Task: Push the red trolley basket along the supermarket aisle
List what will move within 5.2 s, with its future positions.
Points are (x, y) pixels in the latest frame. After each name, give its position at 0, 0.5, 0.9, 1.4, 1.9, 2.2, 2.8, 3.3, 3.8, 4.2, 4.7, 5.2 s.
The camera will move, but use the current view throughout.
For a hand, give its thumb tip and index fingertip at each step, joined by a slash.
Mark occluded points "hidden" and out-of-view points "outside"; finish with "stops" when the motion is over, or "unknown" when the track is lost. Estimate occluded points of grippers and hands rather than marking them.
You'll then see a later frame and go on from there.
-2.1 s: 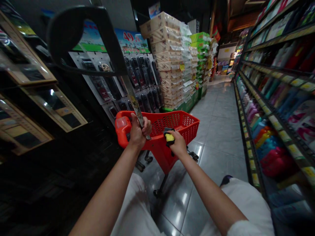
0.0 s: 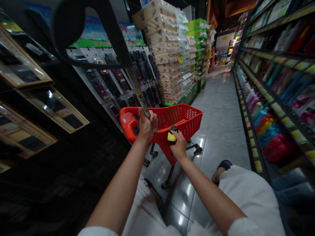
yellow and dark grey cleaning cloth: (172, 136) (162, 141) (163, 140) (160, 142) (172, 159) (173, 160) (176, 164) (180, 159) (179, 152) (178, 145) (178, 144) (190, 134)
left hand: (141, 105)/(150, 123) (141, 105)/(151, 122) (141, 106)/(152, 121) (143, 105)/(152, 120) (144, 104)/(153, 120) (143, 103)/(152, 119) (145, 103)/(153, 119) (149, 102)/(156, 119) (147, 102)/(155, 118) (145, 102)/(154, 118) (143, 102)/(154, 118) (141, 103)/(152, 120)
right hand: (172, 141)/(169, 131) (161, 145)/(158, 136) (161, 147)/(164, 134) (161, 147)/(160, 137) (171, 163)/(172, 155) (173, 163)/(174, 156) (176, 165)/(179, 159) (180, 157)/(183, 151) unknown

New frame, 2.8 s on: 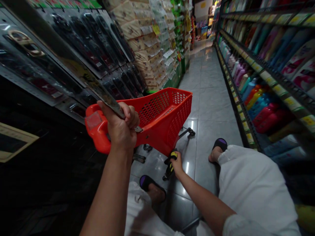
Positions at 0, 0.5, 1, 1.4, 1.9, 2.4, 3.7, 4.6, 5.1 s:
yellow and dark grey cleaning cloth: (172, 158) (175, 151) (173, 145) (171, 139) (171, 138) (182, 124) (164, 133) (168, 145) (186, 118)
left hand: (98, 93)/(125, 119) (102, 91)/(130, 118) (102, 91)/(128, 116) (98, 92)/(127, 117) (96, 92)/(126, 117) (90, 95)/(123, 121) (95, 93)/(128, 117) stops
right hand: (172, 158)/(174, 152) (175, 149)/(177, 142) unknown

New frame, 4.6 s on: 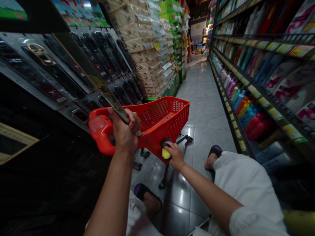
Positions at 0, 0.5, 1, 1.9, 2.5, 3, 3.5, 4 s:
red shopping trolley: (151, 128) (154, 127) (154, 126) (151, 129) (150, 132) (151, 135) (148, 135) (142, 138)
yellow and dark grey cleaning cloth: (166, 151) (183, 125) (173, 140) (160, 134) (159, 134) (152, 146) (146, 144) (101, 72)
left hand: (107, 102)/(129, 123) (109, 102)/(131, 123) (113, 100)/(135, 120) (109, 105)/(133, 123) (108, 108)/(135, 123) (119, 106)/(149, 118) (99, 108)/(124, 102) (97, 109)/(123, 106)
right hand: (168, 152)/(162, 146) (182, 127)/(185, 122) (171, 145)/(172, 139) (161, 136)/(155, 126) (160, 138)/(152, 128) (151, 148)/(144, 138) (145, 139)/(136, 136) (104, 77)/(79, 60)

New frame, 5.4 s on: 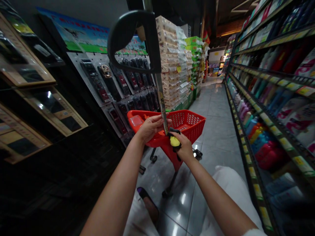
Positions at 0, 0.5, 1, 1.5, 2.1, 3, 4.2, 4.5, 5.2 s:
red shopping trolley: (170, 132) (170, 132) (173, 130) (175, 129) (177, 127) (183, 126) (174, 125) (172, 127) (166, 128)
yellow and dark grey cleaning cloth: (175, 140) (177, 142) (177, 150) (178, 148) (182, 152) hidden (191, 139) (191, 131) (189, 136)
left hand: (166, 120)/(168, 115) (166, 119)/(169, 115) (171, 117)/(176, 117) (182, 113)/(184, 114) (187, 111)/(187, 112) (186, 109)/(187, 111) (192, 105)/(191, 108) (176, 119)/(174, 120) (166, 119)/(163, 126)
right hand: (177, 143)/(171, 132) (175, 147)/(174, 132) (174, 154)/(179, 140) (175, 152)/(183, 139) (179, 156)/(185, 145) unknown

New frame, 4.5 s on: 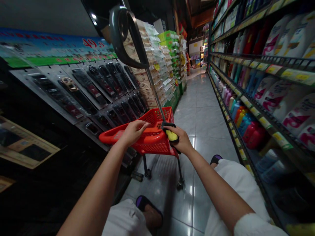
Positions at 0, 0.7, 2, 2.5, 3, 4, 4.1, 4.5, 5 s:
red shopping trolley: (150, 134) (147, 136) (147, 138) (146, 139) (148, 138) (144, 142) stops
yellow and dark grey cleaning cloth: (171, 134) (168, 141) (176, 130) (164, 134) (174, 122) (159, 132) (162, 127) (149, 138) (139, 145)
left hand: (152, 125)/(151, 127) (143, 127)/(144, 134) (152, 125)/(152, 129) (141, 128)/(143, 130) (143, 126)/(144, 131) (133, 125)/(144, 134) (133, 124)/(144, 133) (136, 123)/(143, 133) (130, 120)/(143, 131)
right hand: (169, 139)/(163, 128) (165, 145)/(159, 137) (178, 134)/(170, 123) (167, 133)/(158, 126) (178, 125)/(168, 118) (163, 136)/(151, 131) (166, 131)/(156, 125) (151, 141)/(142, 137) (138, 148)/(131, 144)

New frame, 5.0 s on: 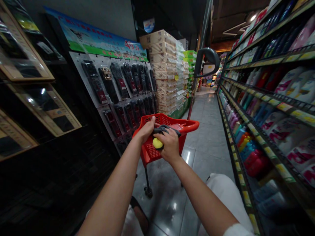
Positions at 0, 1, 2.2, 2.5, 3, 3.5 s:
yellow and dark grey cleaning cloth: (159, 140) (186, 135) (162, 130) (181, 130) (160, 136) (196, 127)
left hand: (156, 115)/(163, 128) (155, 114)/(164, 127) (154, 113)/(162, 129) (152, 114)/(162, 129) (152, 115)/(162, 128) (166, 125)/(165, 133)
right hand: (157, 142)/(152, 137) (182, 137)/(182, 129) (165, 133)/(157, 129) (179, 133)/(172, 130) (161, 140)/(156, 132) (193, 126)/(190, 124)

